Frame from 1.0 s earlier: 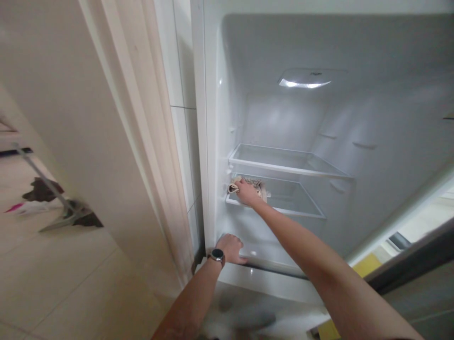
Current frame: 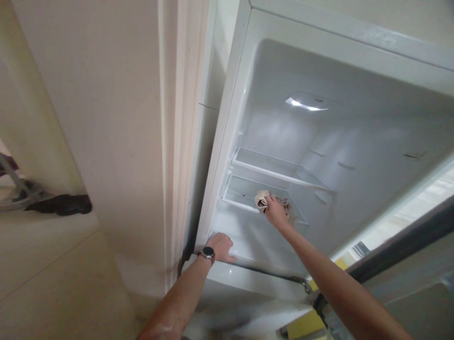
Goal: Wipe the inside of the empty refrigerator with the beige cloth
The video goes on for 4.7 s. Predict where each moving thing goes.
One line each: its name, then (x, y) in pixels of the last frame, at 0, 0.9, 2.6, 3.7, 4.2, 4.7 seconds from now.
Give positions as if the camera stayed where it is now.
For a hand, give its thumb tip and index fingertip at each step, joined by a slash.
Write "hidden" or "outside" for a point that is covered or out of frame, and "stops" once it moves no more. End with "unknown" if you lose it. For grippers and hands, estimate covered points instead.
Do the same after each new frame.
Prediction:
beige patterned cloth: (269, 201) (285, 204) (283, 188) (286, 205) (266, 207) (265, 204)
right hand: (268, 208)/(263, 202) (287, 208)/(279, 201) (283, 182)/(284, 180) (287, 202)/(282, 197) (264, 217)/(258, 206) (261, 215)/(260, 203)

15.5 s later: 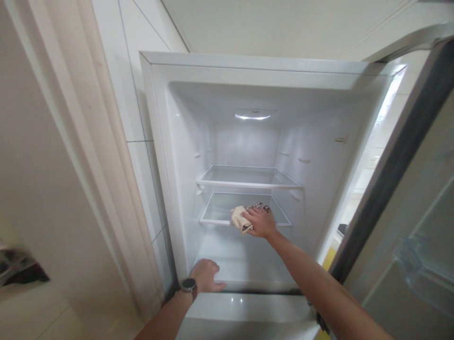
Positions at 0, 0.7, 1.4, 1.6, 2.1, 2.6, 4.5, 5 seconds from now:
beige patterned cloth: (246, 217) (246, 217) (246, 217) (247, 217) (247, 217) (246, 217) (264, 202) (242, 196)
right hand: (244, 230)/(243, 216) (243, 230)/(243, 216) (243, 230)/(243, 216) (244, 230)/(243, 216) (244, 229)/(242, 216) (244, 229)/(243, 216) (263, 190)/(265, 189) (233, 193)/(235, 191)

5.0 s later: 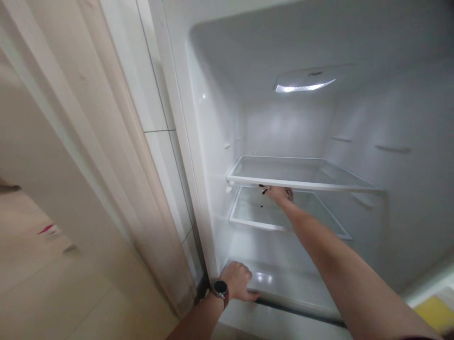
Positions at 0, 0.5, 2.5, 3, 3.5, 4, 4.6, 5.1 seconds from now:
beige patterned cloth: (275, 192) (253, 211) hidden (246, 161) (313, 156) (292, 163) (322, 172) (326, 165)
right hand: (265, 188)/(266, 186) (250, 196)/(242, 190) unknown

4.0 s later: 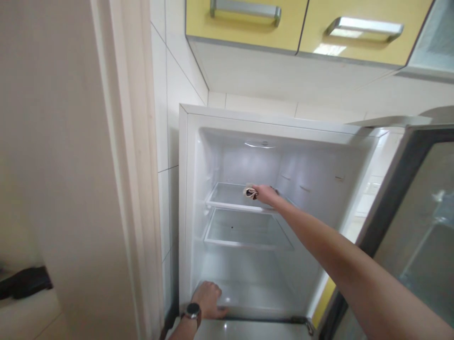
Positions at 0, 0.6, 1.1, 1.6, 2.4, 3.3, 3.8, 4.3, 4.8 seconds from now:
beige patterned cloth: (255, 193) (272, 201) (276, 195) (255, 194) (220, 193) (216, 191) (242, 171) (297, 188) (274, 184)
right hand: (255, 196)/(251, 192) (267, 202)/(265, 198) (273, 195)/(272, 192) unknown

